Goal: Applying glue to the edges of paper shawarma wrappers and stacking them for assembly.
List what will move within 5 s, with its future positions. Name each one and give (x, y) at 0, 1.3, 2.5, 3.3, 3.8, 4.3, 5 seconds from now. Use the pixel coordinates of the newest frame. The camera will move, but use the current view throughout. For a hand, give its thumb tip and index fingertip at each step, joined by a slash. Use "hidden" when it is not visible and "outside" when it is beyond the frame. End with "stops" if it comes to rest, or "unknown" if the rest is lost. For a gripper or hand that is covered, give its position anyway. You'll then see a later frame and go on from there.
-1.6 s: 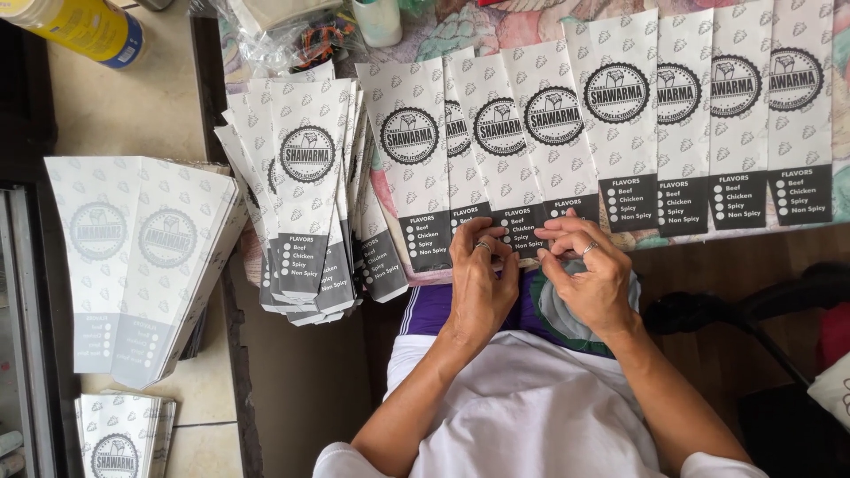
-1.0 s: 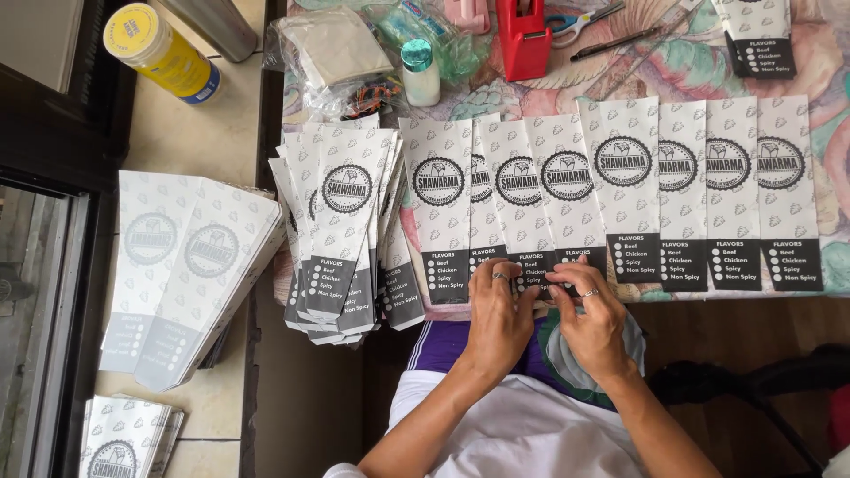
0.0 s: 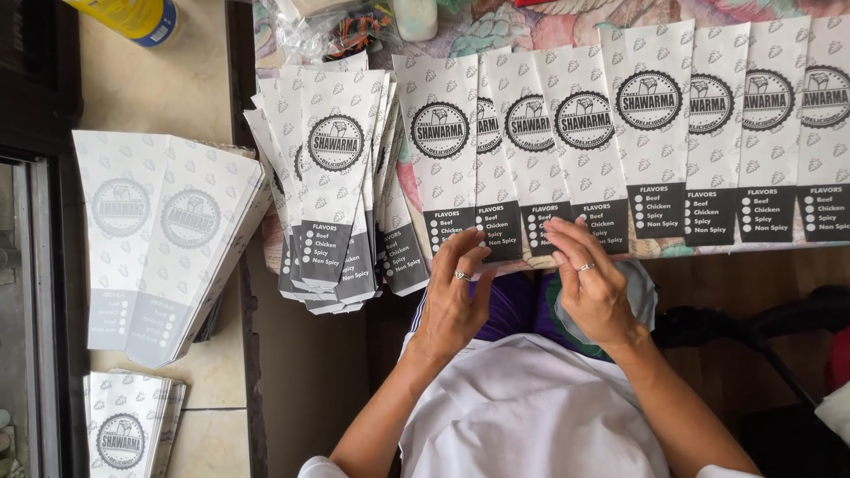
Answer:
left hand: (494, 269)/(489, 252) (490, 258)/(479, 259) (477, 274)/(479, 264) (437, 275)/(438, 270) (440, 262)/(436, 267) (446, 255)/(426, 248) (448, 257)/(425, 246)
right hand: (553, 249)/(543, 234) (502, 247)/(518, 239) (523, 245)/(512, 237) (466, 265)/(466, 265) (463, 257)/(471, 265) (463, 255)/(471, 259) (463, 255)/(470, 255)

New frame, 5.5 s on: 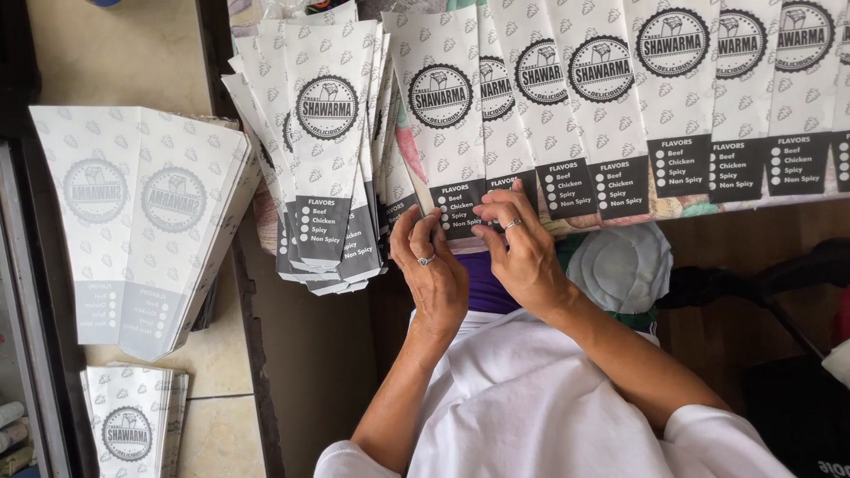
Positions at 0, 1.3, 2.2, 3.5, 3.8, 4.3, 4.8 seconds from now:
batch of printed shawarma wrappers: (664, 82) (664, 82) (664, 82) (664, 82) (664, 82) (627, 89) (566, 107)
left hand: (439, 229)/(433, 214) (610, 279)/(605, 265) (592, 284)/(589, 270) (549, 291)/(570, 290) (510, 192)/(509, 158) (571, 137)/(513, 77) (559, 113)/(486, 84)
right hand: (473, 220)/(481, 218) (625, 275)/(639, 274) (637, 281)/(644, 274) (683, 286)/(683, 279) (840, 165)/outside (707, 110)/(758, 55) (625, 127)/(708, 57)

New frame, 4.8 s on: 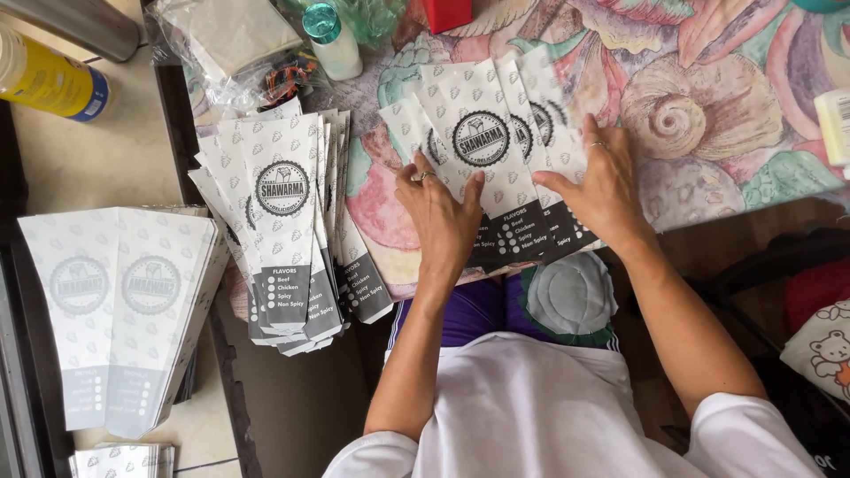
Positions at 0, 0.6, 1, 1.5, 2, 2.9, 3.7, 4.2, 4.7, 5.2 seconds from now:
batch of printed shawarma wrappers: (494, 162) (487, 179) (488, 177) (480, 181) (481, 178) (472, 159) (487, 153) (492, 165) (520, 191) (525, 196)
left hand: (478, 175)/(416, 156) (480, 195)/(428, 173) (478, 198)/(434, 175) (468, 209)/(430, 185) (470, 206)/(437, 185) (458, 173)/(431, 143) (452, 177)/(426, 146) (477, 185)/(458, 158) (456, 218)/(397, 162) (465, 220)/(424, 169)
right hand: (537, 179)/(594, 116) (514, 184)/(556, 131) (504, 155)/(540, 98) (487, 170)/(511, 145) (484, 181)/(506, 108) (564, 198)/(564, 146) (594, 181)/(609, 168) (538, 215)/(614, 147) (610, 199)/(629, 178) (671, 219)/(697, 152)

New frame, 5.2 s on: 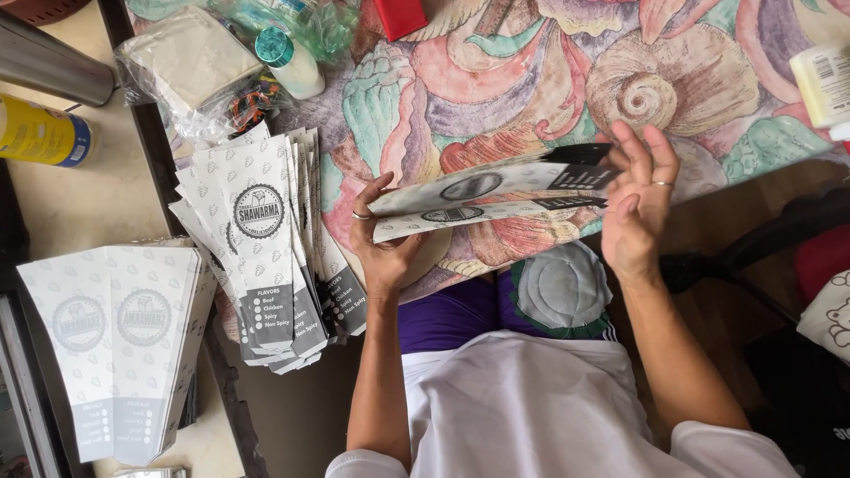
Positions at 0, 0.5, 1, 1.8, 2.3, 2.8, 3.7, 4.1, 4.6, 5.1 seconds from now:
left hand: (431, 223)/(384, 178) (430, 223)/(384, 184) (428, 222)/(384, 186) (417, 222)/(388, 186) (418, 220)/(389, 187) (417, 223)/(386, 195) (417, 219)/(392, 186) (413, 215)/(389, 188) (414, 216)/(391, 188) (426, 216)/(395, 191)
right hand: (627, 203)/(651, 132) (606, 161)/(607, 153) (585, 172)/(598, 156) (603, 160)/(604, 149) (567, 175)/(576, 142) (590, 160)/(603, 140) (588, 167)/(577, 149) (587, 164)/(580, 147) (595, 182)/(600, 177) (571, 197)/(579, 170)

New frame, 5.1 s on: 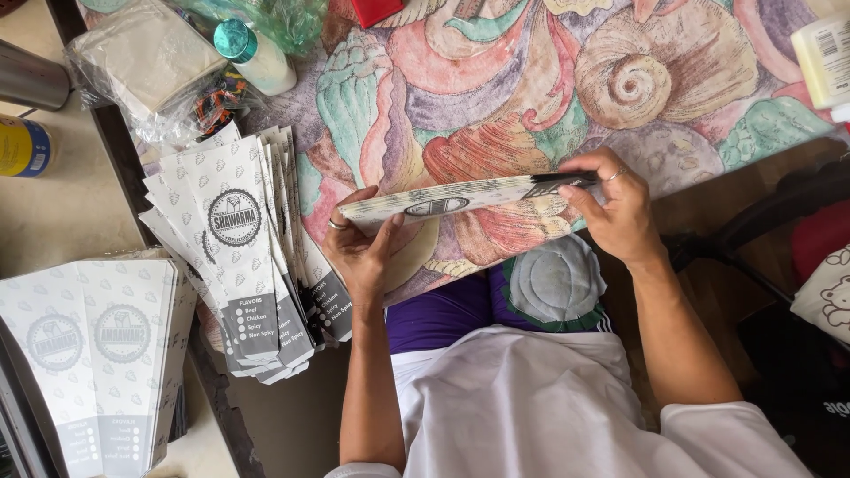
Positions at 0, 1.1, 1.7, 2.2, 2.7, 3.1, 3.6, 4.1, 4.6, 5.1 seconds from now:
batch of printed shawarma wrappers: (465, 197) (470, 232) (516, 372) (483, 424) (528, 375) (534, 364) (528, 363) (525, 295) (514, 184) outside
left hand: (409, 217)/(376, 192) (403, 247)/(359, 212) (632, 421)/(591, 387) (486, 415)/(451, 424) (493, 366)/(495, 378) (529, 362)/(522, 348) (518, 354)/(533, 333) (576, 468)/(620, 469) (518, 301)/(535, 278) (287, 274)/(227, 250)
right hand: (561, 191)/(569, 162) (593, 220)/(600, 209) (611, 387)/(621, 351) (629, 356)/(619, 326) (553, 374)/(555, 358) (559, 350)/(564, 340) (542, 350)/(542, 331) (623, 226)/(546, 242) (543, 207)/(540, 176) outside

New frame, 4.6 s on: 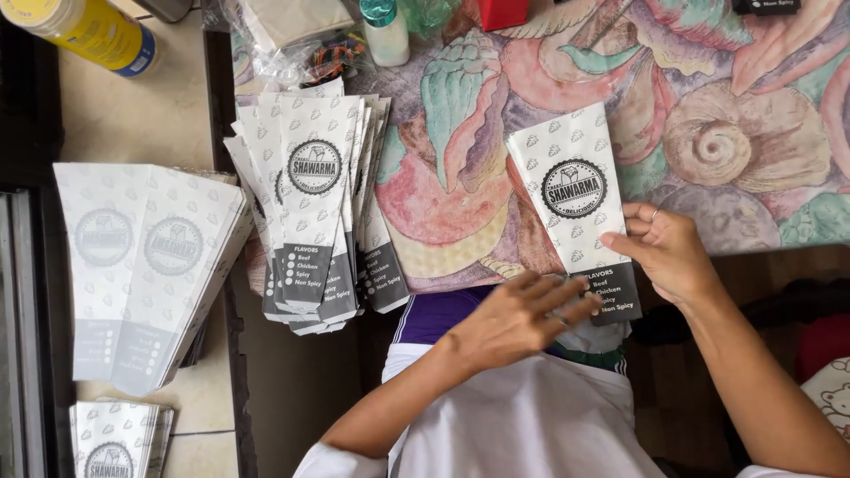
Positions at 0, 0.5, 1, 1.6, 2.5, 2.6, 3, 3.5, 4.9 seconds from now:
batch of printed shawarma wrappers: (579, 212) (833, 16) hidden hidden hidden hidden hidden hidden hidden
printed shawarma wrapper: (311, 195) (320, 197) (457, 192) (578, 155) (611, 162) (612, 162) (608, 162) (624, 163) (810, 155)
printed shawarma wrapper: hidden hidden (428, 167) (498, 182) (489, 178) (489, 178) (489, 178) (489, 178) (582, 164)
few overlapping shawarma wrappers: hidden hidden (431, 103) (480, 152) (571, 183) stops
left hand: (571, 316)/(597, 297) (352, 236)/(302, 199) (479, 232)/(446, 192) (460, 231)/(468, 177) (612, 272)/(609, 264) (612, 269)/(607, 263) (595, 261)/(602, 254) (550, 254)/(575, 238) (586, 271)/(582, 268)
right hand: (604, 240)/(605, 211) outside (751, 23)/outside (584, 228)/(570, 206) (627, 265)/(629, 263) (625, 263)/(628, 261) (628, 257)/(635, 257) (623, 258)/(621, 237) (597, 264)/(598, 265)

